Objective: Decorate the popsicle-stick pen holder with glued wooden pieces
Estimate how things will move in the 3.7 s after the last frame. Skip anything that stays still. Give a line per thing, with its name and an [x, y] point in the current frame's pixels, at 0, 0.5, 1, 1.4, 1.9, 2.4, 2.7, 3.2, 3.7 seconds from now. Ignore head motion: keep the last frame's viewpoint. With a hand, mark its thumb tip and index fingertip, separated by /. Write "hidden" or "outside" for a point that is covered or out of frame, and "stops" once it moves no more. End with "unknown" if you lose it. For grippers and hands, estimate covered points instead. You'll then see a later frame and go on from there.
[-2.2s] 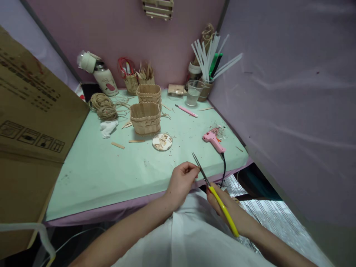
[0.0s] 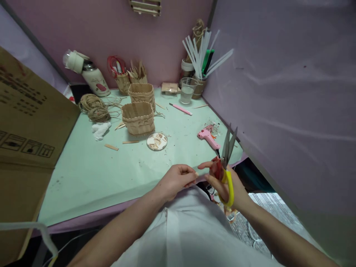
yellow and red handled scissors: [224, 164] [219, 170] [205, 179] [204, 180] [207, 183] [219, 168] [221, 166] [218, 166] [199, 173]
small wooden piece: [197, 174] [193, 168] [187, 164] [186, 164] [190, 166] [196, 172] [197, 170] [198, 171] [187, 161]
left hand: [201, 174]/[197, 179] [197, 168]/[195, 171] [190, 167]/[192, 167] [190, 170]/[192, 168] [195, 170]/[195, 170] [199, 172]/[196, 175] [199, 171]/[198, 174] [198, 169]/[197, 173] [189, 161]/[187, 161]
right hand: [204, 173]/[203, 168] [199, 175]/[200, 170] [199, 192]/[209, 183] [199, 194]/[208, 185] [204, 191]/[209, 189] [198, 174]/[208, 175] [198, 171]/[209, 171] [196, 171]/[203, 167] [191, 185]/[200, 176]

